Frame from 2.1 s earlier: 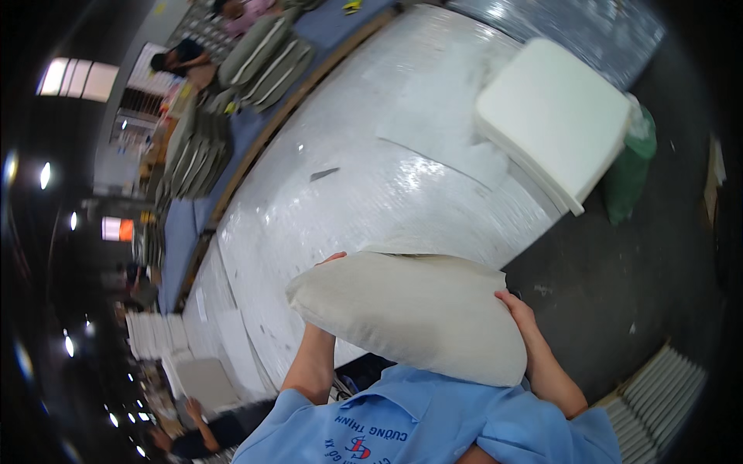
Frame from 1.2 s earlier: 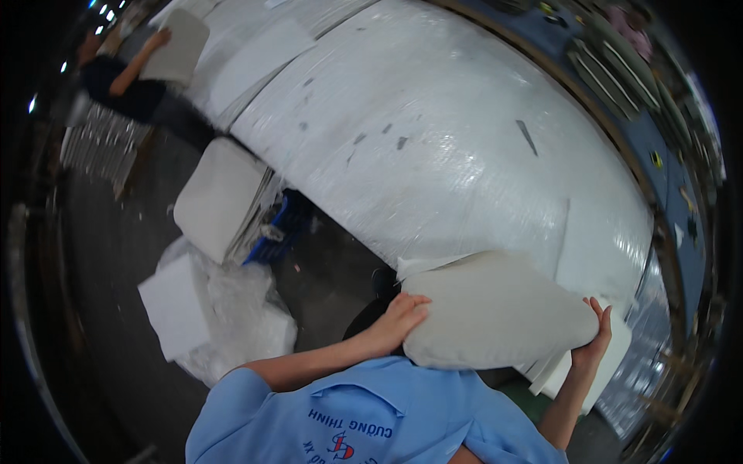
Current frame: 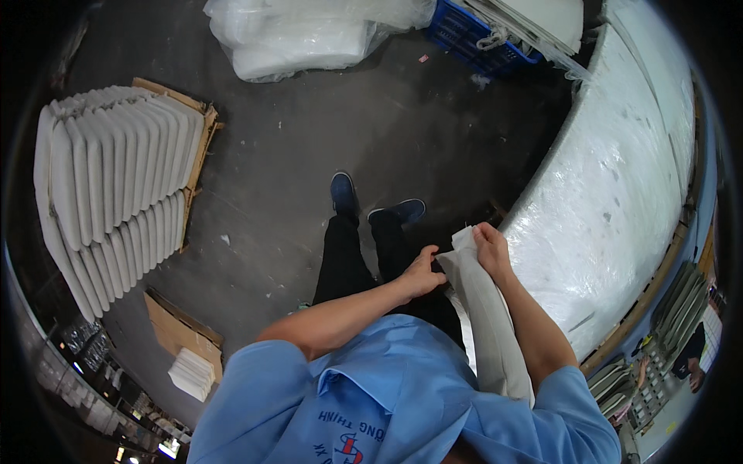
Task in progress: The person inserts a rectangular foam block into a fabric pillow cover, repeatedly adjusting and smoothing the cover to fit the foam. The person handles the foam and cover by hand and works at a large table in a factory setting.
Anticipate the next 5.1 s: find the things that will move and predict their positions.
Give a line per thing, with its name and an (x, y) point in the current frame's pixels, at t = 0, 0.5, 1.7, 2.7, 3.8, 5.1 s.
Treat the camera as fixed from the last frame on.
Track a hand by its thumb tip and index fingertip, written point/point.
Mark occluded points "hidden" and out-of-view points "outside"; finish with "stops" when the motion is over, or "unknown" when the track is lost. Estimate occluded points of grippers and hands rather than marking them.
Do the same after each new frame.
beige fabric-covered foam cushion: (490, 319) (491, 317) (503, 313) (480, 333) (444, 343) (429, 310)
left hand: (446, 271)/(444, 255) (444, 252)/(452, 254) (428, 220)/(445, 238) (422, 225)/(440, 239) (443, 213)/(440, 224) (474, 231)/(466, 246)
right hand: (473, 227)/(472, 232) (453, 222)/(463, 234) (446, 222)/(457, 232) (429, 221)/(441, 230) (440, 214)/(443, 219) (445, 206)/(444, 202)

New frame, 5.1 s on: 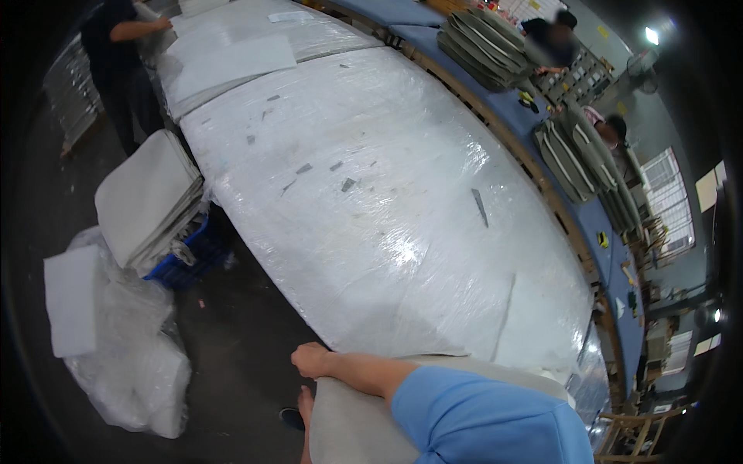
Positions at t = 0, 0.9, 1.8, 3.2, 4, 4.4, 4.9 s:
beige fabric-covered foam cushion: (389, 418) (429, 418) (471, 318) (535, 339) (544, 324) (546, 315) (546, 341)
left hand: (302, 382)/(329, 378) (327, 416)/(345, 417) (492, 345)/(489, 259) (456, 371)/(468, 314) (490, 338)/(489, 300) (489, 330)/(485, 306) (484, 358)/(476, 359)
right hand: (303, 370)/(302, 367) (489, 372)/(498, 373) (468, 357)/(459, 351) (521, 360)/(554, 310) (498, 346)/(517, 292) (502, 336)/(516, 294) (501, 371)/(512, 345)

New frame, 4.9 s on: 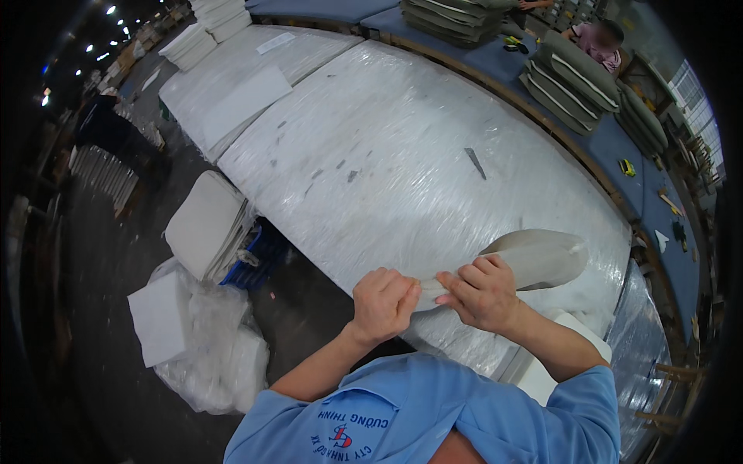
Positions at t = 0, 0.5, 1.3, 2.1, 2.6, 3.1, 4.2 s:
beige fabric-covered foam cushion: (482, 274) (467, 272) (447, 275) (460, 269) (470, 270) (476, 262) (477, 259)
left hand: (418, 287)/(412, 287) (406, 297)/(390, 254) (386, 256)/(398, 266) (359, 254)/(387, 253) (376, 260)/(392, 258) (420, 267)/(410, 234) (414, 284)/(404, 260)
right hand: (439, 299)/(442, 276) (435, 287)/(434, 253) (405, 289)/(404, 263) (383, 263)/(406, 262) (429, 236)/(439, 254) (423, 229)/(427, 225) (423, 285)/(421, 255)

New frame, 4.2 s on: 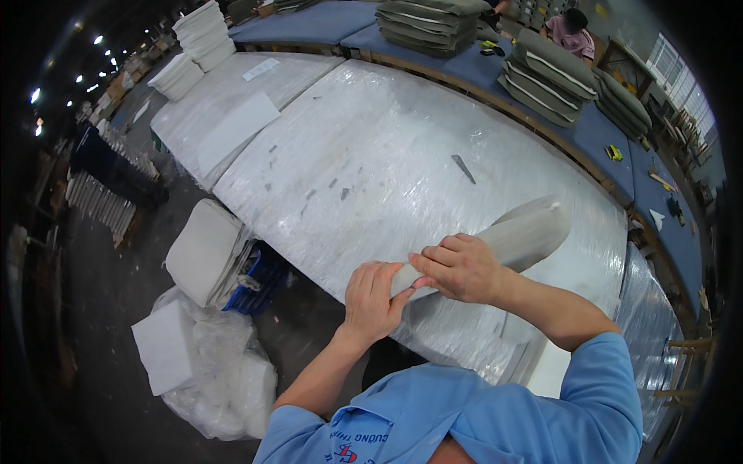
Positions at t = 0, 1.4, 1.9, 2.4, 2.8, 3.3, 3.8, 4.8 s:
beige fabric-covered foam cushion: (470, 255) (498, 259) (475, 257) (477, 257) (481, 258) (483, 263) (483, 264) (489, 274)
left hand: (411, 287)/(399, 265) (409, 301)/(405, 282) (406, 274)/(400, 253) (431, 274)/(427, 248) (431, 270)/(428, 258) (433, 277)/(422, 278) (434, 272)/(425, 269) (455, 296)/(448, 271)
right hand: (420, 287)/(414, 258) (413, 300)/(422, 290) (454, 291)/(445, 241) (443, 276)/(439, 242) (440, 275)/(443, 254) (442, 278)/(452, 270) (441, 277)/(448, 263) (466, 292)/(466, 268)

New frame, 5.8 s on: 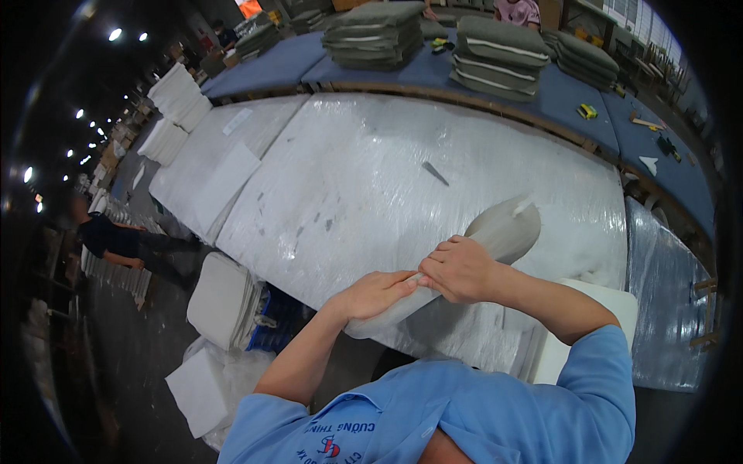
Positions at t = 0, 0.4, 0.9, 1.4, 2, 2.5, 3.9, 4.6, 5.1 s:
beige fabric-covered foam cushion: (447, 273) (438, 268) (437, 263) (447, 258) (451, 263) (451, 255) (443, 260) (447, 258) (448, 251)
left hand: (414, 279)/(416, 274) (404, 259)/(407, 243) (423, 270)/(410, 248) (425, 271)/(421, 260) (423, 268)/(427, 257) (441, 270)/(423, 247) (451, 231)/(469, 223) (467, 206)/(472, 186) (479, 186)/(488, 184)
right hand: (421, 281)/(434, 273) (422, 247)/(424, 238) (431, 267)/(426, 242) (433, 267)/(433, 256) (430, 257)/(437, 253) (456, 267)/(449, 226) (466, 254)/(494, 239) (532, 208)/(533, 209) (518, 196)/(508, 206)

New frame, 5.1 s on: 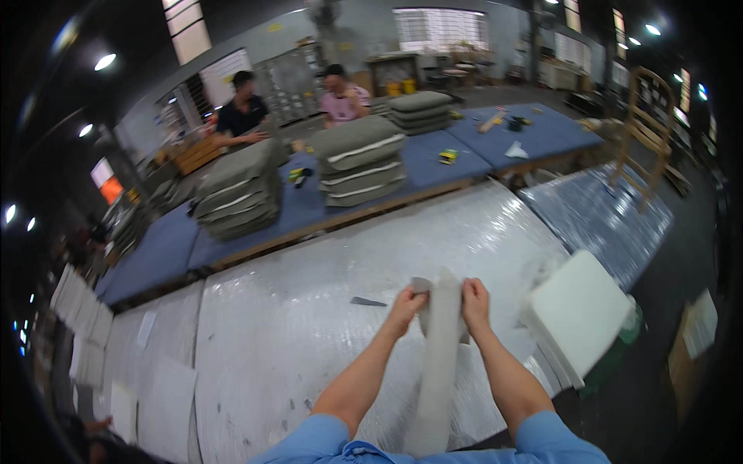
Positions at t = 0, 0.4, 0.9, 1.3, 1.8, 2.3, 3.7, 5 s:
left hand: (426, 293)/(431, 286) (428, 291)/(431, 288) (431, 295)/(437, 291) (421, 287)/(428, 291) (419, 279)/(430, 284) (426, 277)/(439, 284) (428, 275)/(438, 283) (420, 262)/(445, 281)
right hand: (462, 277)/(459, 290) (471, 276)/(467, 286) (466, 274)/(460, 284) (466, 261)/(456, 284) (462, 263)/(455, 289) (449, 264)/(444, 282) (467, 265)/(461, 281) (455, 253)/(450, 275)

